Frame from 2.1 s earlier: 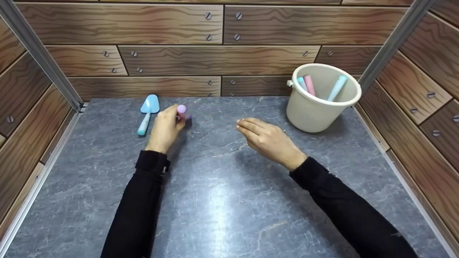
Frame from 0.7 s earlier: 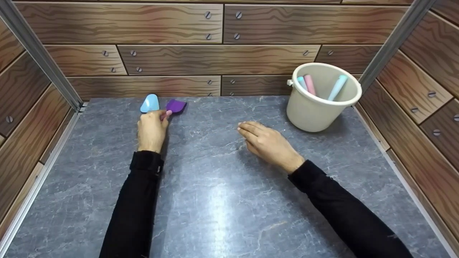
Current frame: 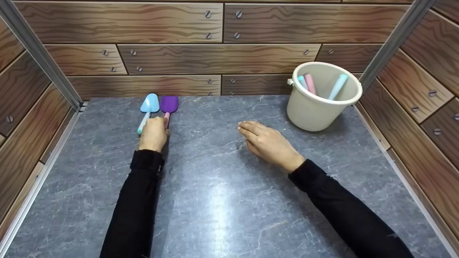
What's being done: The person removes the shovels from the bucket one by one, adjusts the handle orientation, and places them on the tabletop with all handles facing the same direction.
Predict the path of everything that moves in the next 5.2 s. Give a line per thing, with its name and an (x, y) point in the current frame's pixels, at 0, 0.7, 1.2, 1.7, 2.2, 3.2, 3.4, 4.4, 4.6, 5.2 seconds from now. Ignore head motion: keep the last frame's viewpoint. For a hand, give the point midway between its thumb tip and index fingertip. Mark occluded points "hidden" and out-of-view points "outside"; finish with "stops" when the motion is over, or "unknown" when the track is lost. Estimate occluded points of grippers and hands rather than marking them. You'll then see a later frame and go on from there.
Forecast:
left hand: (176, 132) (183, 125) (201, 119) (217, 120) (229, 125) (244, 133) stops
right hand: (248, 138) (252, 133) (254, 127) (264, 116) (280, 99) (308, 81) (308, 82) (308, 90) (307, 88) (304, 90)

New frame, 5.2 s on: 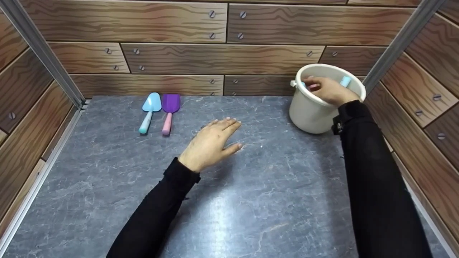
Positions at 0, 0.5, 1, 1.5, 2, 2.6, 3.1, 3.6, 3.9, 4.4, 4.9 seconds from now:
light blue shovel with teal-tipped handle: (304, 85) (305, 87) (311, 88) (313, 85) (314, 82) (315, 82) (317, 80) (319, 75) (323, 68) (322, 62) (314, 61)
right hand: (307, 92) (309, 94) (311, 95) (314, 90) (319, 84) (322, 80) (326, 74) (333, 66) (337, 61) (335, 56) (326, 58)

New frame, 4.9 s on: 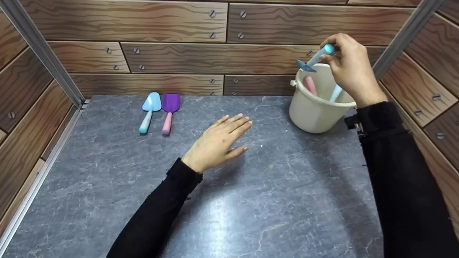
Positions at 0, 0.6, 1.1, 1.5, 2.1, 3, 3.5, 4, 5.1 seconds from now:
light blue shovel with teal-tipped handle: (314, 60) (302, 68) (293, 78) (285, 85) (273, 95) (250, 113) (239, 124) (235, 130) (210, 116)
right hand: (326, 57) (314, 68) (305, 80) (297, 91) (286, 102) (266, 121) (253, 133) (247, 138) (250, 136)

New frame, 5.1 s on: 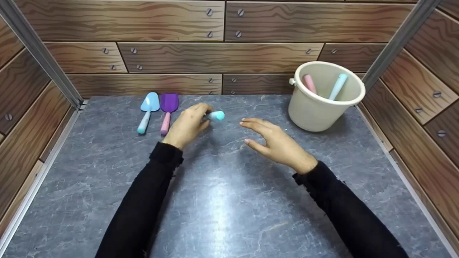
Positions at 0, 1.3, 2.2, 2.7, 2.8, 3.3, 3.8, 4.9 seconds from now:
light blue shovel with teal-tipped handle: (209, 116) (194, 97) (192, 102) (192, 107) stops
left hand: (219, 121) (200, 103) (199, 108) (201, 119) (202, 121) (206, 127) (220, 118) (242, 121)
right hand: (248, 136) (253, 141) (253, 144) (253, 145) (253, 146) (253, 145) (259, 135) (290, 97)

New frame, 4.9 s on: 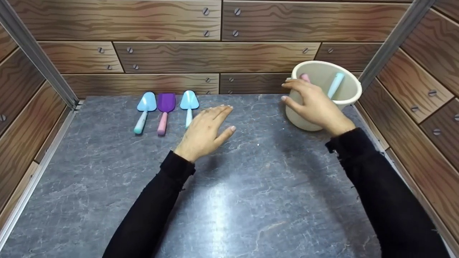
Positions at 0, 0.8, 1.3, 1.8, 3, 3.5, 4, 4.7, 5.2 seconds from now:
green shovel with wooden handle: hidden hidden hidden hidden (305, 83) (308, 81) (312, 82) (315, 76) (314, 72)
right hand: (287, 97) (309, 86) unknown

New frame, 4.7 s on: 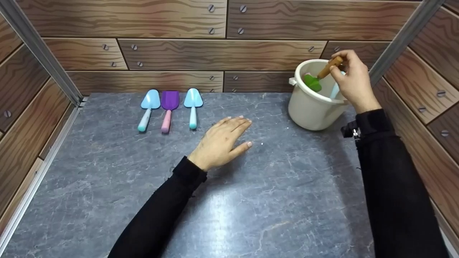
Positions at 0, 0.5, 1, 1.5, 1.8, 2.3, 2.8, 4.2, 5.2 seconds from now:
green shovel with wooden handle: (321, 75) (320, 71) (319, 71) (317, 72) (311, 73) (298, 82) (282, 91) (238, 118) (234, 123)
left hand: (257, 136) (258, 134) (258, 133) (257, 133) (256, 132) (255, 131) (254, 130) (250, 129) (248, 130)
right hand: (334, 67) (334, 67) (329, 74) (326, 81) (322, 85) (310, 96) (294, 104) (260, 130) (255, 133)

